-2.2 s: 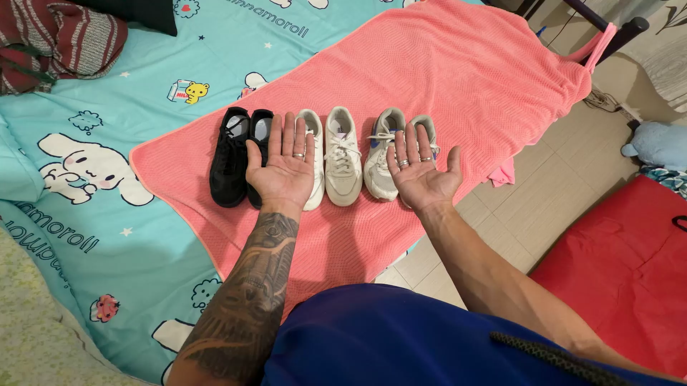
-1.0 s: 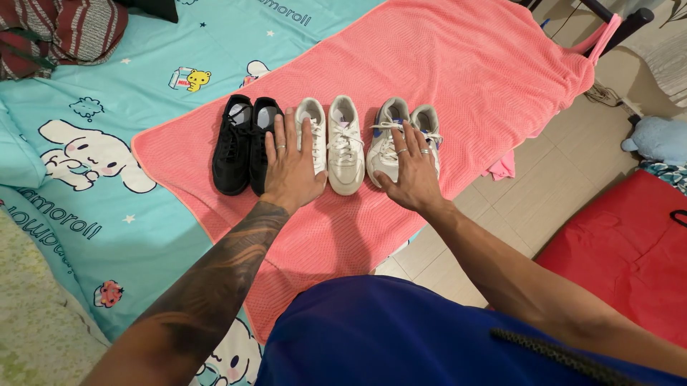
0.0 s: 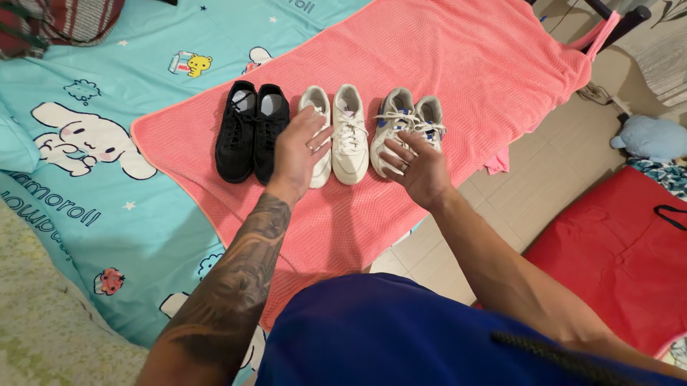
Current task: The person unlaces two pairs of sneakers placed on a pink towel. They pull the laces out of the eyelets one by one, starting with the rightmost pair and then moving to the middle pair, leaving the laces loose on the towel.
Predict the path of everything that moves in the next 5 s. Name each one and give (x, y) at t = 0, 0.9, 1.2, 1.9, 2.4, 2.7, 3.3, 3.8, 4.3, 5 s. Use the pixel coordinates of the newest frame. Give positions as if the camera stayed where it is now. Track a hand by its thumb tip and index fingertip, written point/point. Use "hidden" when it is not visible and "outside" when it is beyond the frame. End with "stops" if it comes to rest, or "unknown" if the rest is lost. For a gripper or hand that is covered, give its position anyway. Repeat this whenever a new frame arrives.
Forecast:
grey and white sneaker with blue tongue label: (429, 131) (429, 131) (429, 131) (402, 152) (395, 160) (396, 167) (389, 164) (389, 167) (389, 170) (389, 162)
white shoelace: (429, 128) (403, 142) (396, 141) (389, 138) (397, 144) (400, 138) (391, 158) (391, 161) (396, 161) (395, 139)
left hand: (305, 117)/(313, 107) (384, 153)/(384, 144) (384, 153)/(379, 141) (324, 140)/(321, 129) (392, 156)/(389, 146) (389, 141)/(390, 146) (376, 161)/(374, 141) (382, 160)/(384, 153) (394, 159)/(387, 162) (356, 134)/(364, 137)
right hand: (409, 137)/(397, 134) (410, 148)/(412, 136) (398, 152)/(395, 138) (392, 158)/(394, 143) (395, 150)/(394, 151) (408, 139)/(403, 122) (393, 157)/(394, 152) (390, 158)/(390, 143) (400, 157)/(394, 152) (408, 151)/(403, 148)

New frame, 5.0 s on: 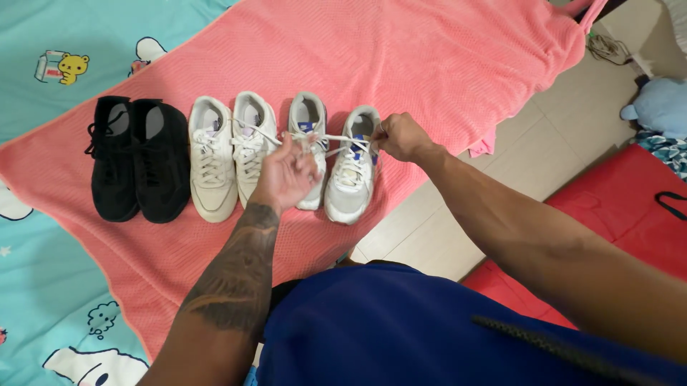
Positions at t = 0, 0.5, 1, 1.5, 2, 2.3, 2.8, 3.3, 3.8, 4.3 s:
grey and white sneaker with blue tongue label: (354, 165) (351, 169) (354, 173) (362, 177) (358, 177) (355, 174) (359, 164) (361, 159) stops
white shoelace: (348, 152) (338, 155) (342, 160) (362, 173) (358, 177) (348, 168) (362, 153) (371, 145) (376, 151) (361, 168)
left hand: (306, 137)/(317, 139) (267, 142)/(280, 142) (276, 161)/(276, 156) (355, 150)/(356, 146) (351, 178)/(343, 149) (347, 175)/(337, 152) (349, 166)/(339, 143) (360, 161)/(341, 138) (347, 154)/(339, 134) (352, 160)/(351, 146)
right hand: (379, 149)/(374, 144) (374, 154)/(373, 147) (377, 153)/(372, 151) (382, 154)/(376, 153) (362, 165)/(362, 156) (357, 159)/(355, 157) (382, 124)/(375, 142) (417, 119)/(411, 125) (456, 108)/(447, 114) (362, 156)/(357, 151)

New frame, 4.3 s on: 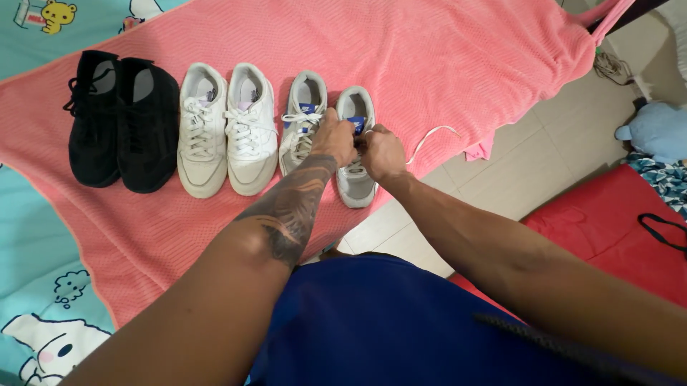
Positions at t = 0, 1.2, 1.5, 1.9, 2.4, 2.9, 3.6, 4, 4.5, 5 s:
left hand: (350, 149)/(350, 135) (352, 145)/(350, 140) (348, 143)/(350, 140) (354, 152)/(347, 139) (353, 158)/(343, 134) (351, 162)/(340, 134) (351, 155)/(341, 137) (352, 141)/(354, 136) (355, 140)/(349, 152) (345, 175)/(358, 177)
right hand: (361, 147)/(357, 141) (364, 148)/(368, 144) (363, 148)/(369, 143) (364, 146)/(373, 140) (376, 135)/(382, 133) (378, 130)/(385, 130) (376, 139)/(383, 130) (375, 109)/(396, 83) (357, 126)/(371, 93) (362, 121)/(374, 83)

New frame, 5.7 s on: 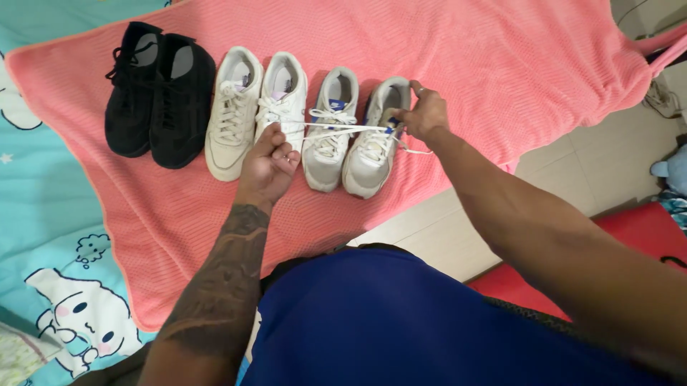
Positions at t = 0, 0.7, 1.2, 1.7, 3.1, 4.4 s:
grey and white sneaker with blue tongue label: (377, 137) (392, 143) (398, 142) (401, 134) (394, 135) (388, 128)
white shoelace: (360, 132) (383, 147) (397, 154) (403, 148) (394, 149) (394, 140)
left hand: (277, 131)/(284, 127) (344, 124)/(341, 113) (383, 135)/(400, 120) (385, 119)/(385, 115) (393, 132)/(393, 133) (375, 120)/(377, 119)
right hand: (392, 114)/(413, 79) (415, 120)/(423, 85) (404, 149)/(400, 142) (387, 157)/(389, 162) (418, 120)/(423, 118) (472, 128)/(491, 110)

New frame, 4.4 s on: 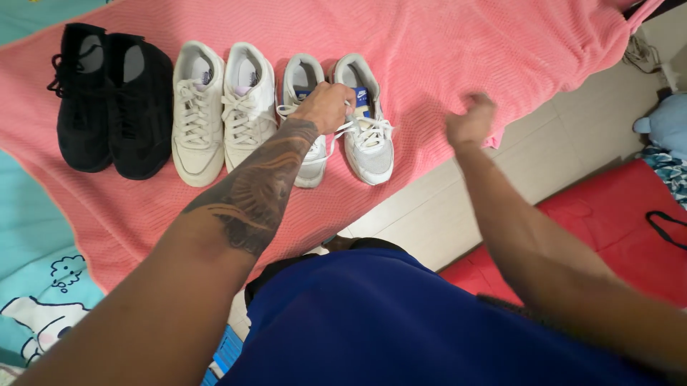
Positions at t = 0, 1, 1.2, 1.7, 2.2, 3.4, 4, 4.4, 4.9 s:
grey and white sneaker with blue tongue label: (364, 119) (357, 114) (362, 117) (357, 103) (371, 112) (376, 108) (371, 108) (357, 100) (355, 102)
white shoelace: (370, 131) (373, 116) (379, 130) (338, 112) (360, 124) (386, 123) (367, 129) (353, 119) (352, 119)
left hand: (349, 112)/(351, 110) (351, 111)/(341, 102) (358, 111)/(347, 95) (307, 126)/(293, 116) (328, 105)/(323, 102) (366, 119)/(365, 105) (357, 101)/(361, 92) (351, 91)/(354, 92) (345, 99)/(345, 98)
right hand: (451, 111)/(469, 90) (358, 148)/(363, 141) (370, 151)/(383, 131) (387, 85)/(390, 94) (396, 88)/(399, 98) (399, 84)/(401, 89) (372, 115)/(375, 113) (384, 106)/(388, 87) (374, 116)/(375, 93)

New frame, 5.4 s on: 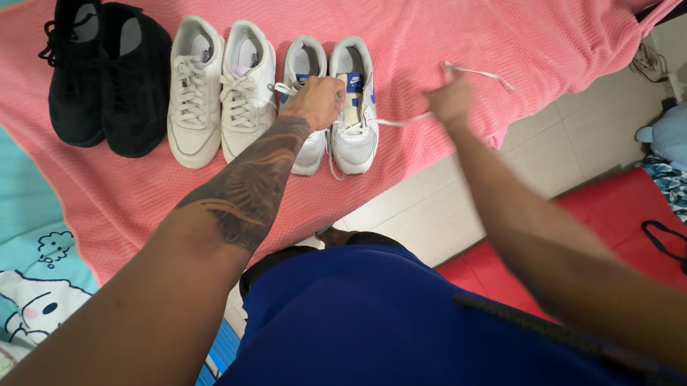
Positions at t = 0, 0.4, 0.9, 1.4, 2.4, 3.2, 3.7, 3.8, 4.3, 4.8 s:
grey and white sneaker with blue tongue label: (353, 105) (351, 109) (352, 108) (358, 111) (364, 117) (359, 110) (368, 103) (366, 102) (368, 96) (355, 89)
white shoelace: (386, 122) (367, 125) (362, 124) (375, 129) (388, 121) (365, 126) (367, 123) (371, 126) (323, 123) (398, 101)
left hand: (345, 105)/(339, 103) (362, 109)/(354, 98) (358, 118)/(357, 94) (359, 119)/(357, 101) (362, 121)/(359, 104) (368, 131)/(365, 125) (358, 129)/(351, 108) (369, 124)/(365, 114) (250, 128)/(214, 105) (345, 90)/(340, 75)
right hand: (424, 100)/(434, 83) (351, 139)/(352, 130) (359, 138)/(357, 133) (361, 141)/(362, 133) (383, 124)/(394, 111) (387, 95)/(391, 101) (389, 90)/(391, 94) (390, 90)/(393, 94) (384, 78)/(396, 71) (440, 104)/(438, 100)

